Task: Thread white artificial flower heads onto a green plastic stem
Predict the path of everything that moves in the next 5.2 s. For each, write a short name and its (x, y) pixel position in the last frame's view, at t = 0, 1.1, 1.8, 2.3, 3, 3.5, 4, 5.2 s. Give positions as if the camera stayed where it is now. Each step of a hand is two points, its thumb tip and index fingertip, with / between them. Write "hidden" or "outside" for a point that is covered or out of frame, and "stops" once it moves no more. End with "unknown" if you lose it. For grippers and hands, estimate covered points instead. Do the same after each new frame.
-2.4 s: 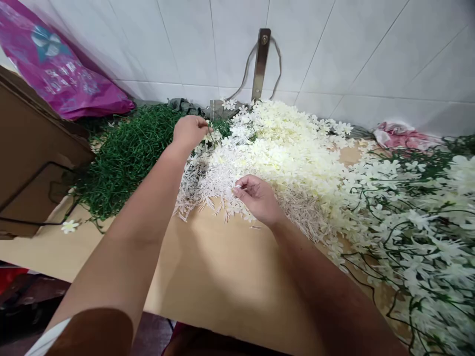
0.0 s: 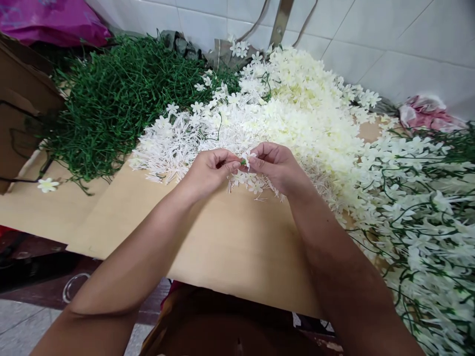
green plastic stem: (242, 162) hidden hidden (213, 202) (216, 201) (219, 203) (210, 199) (248, 155)
white artificial flower head: (249, 160) (242, 174) (248, 174) (252, 170) (252, 172) (249, 173) (252, 169) (275, 155)
left hand: (241, 165)/(238, 169) (241, 174)/(237, 178) (245, 177)/(242, 181) (244, 176)/(245, 181) (246, 173)/(244, 181) (244, 174)/(242, 181) (249, 171)/(243, 184) (226, 137)/(227, 131)
right hand: (248, 160)/(254, 162) (238, 180)/(249, 178) (241, 176)/(253, 177) (251, 172)/(257, 176) (246, 176)/(258, 176) (241, 178)/(255, 180) (247, 173)/(258, 175) (270, 153)/(277, 160)

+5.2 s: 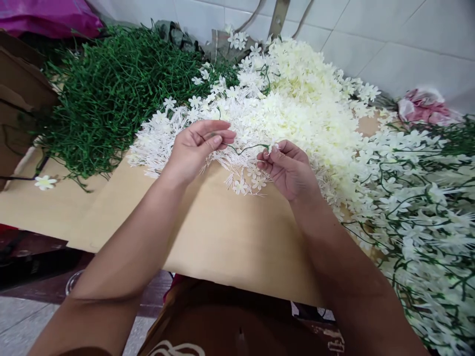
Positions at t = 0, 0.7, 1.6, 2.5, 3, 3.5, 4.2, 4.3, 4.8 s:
green plastic stem: (246, 149) (207, 215) (220, 202) (220, 202) (220, 202) (211, 200) (227, 171) (231, 171) (211, 192)
white artificial flower head: (273, 148) (233, 226) (244, 198) (244, 198) (244, 198) (239, 204) (211, 195) (208, 198) (218, 204)
white artificial flower head: hidden hidden (251, 170) (245, 173) (252, 170) (234, 190) (241, 177) (242, 177) (247, 174)
left hand: (224, 131)/(225, 124) (230, 199)/(228, 205) (244, 180)/(241, 178) (244, 173)/(240, 173) (248, 174)/(246, 174) (218, 186)/(212, 185) (219, 172)/(223, 173) (228, 174)/(228, 173) (240, 176)/(239, 178)
right hand: (269, 147)/(275, 153) (235, 171)/(231, 174) (252, 172)/(255, 169) (251, 177)/(253, 179) (247, 174)/(252, 167) (231, 190)/(238, 190) (236, 181)/(241, 181) (240, 178)/(245, 177) (247, 177)/(251, 176)

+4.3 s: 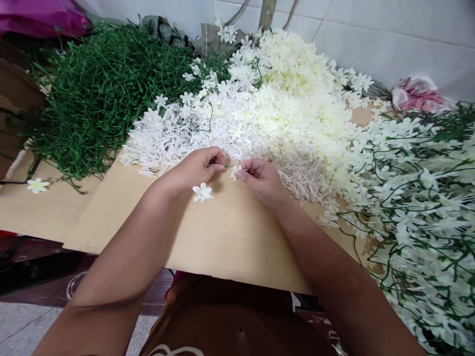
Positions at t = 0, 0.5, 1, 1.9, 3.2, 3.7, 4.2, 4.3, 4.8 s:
green plastic stem: (225, 166) (205, 188) (204, 191) (203, 195) hidden hidden hidden hidden hidden
white artificial flower head: (202, 193) (212, 199) (214, 200) (207, 201) (198, 199) hidden hidden hidden hidden
left hand: (223, 169)/(223, 168) (235, 170)/(233, 172) (234, 173)/(232, 176) (235, 175)/(231, 177) (244, 167)/(233, 176) (224, 144)/(228, 152) (225, 148)/(231, 151) (231, 149)/(236, 147) (225, 145)/(220, 147)
right hand: (233, 172)/(240, 171) (240, 170)/(246, 170) (235, 175)/(246, 174) (232, 177)/(243, 178) (237, 175)/(249, 177) (329, 134)/(312, 134) (252, 143)/(248, 143) (247, 146)/(245, 145) (238, 166)/(234, 167)

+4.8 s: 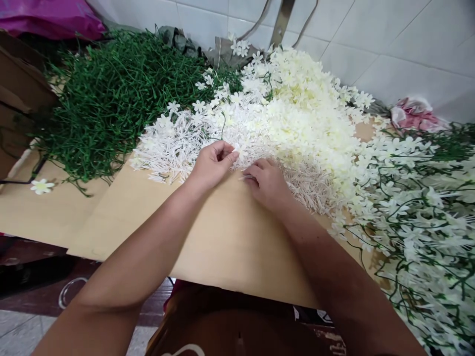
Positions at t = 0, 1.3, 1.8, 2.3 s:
left hand: (238, 155)/(233, 157) (246, 167)/(244, 170) (246, 169)/(243, 171) (243, 167)/(244, 163)
right hand: (248, 175)/(244, 176) (255, 167)/(260, 174) (253, 169)/(255, 174) (251, 170)/(253, 176)

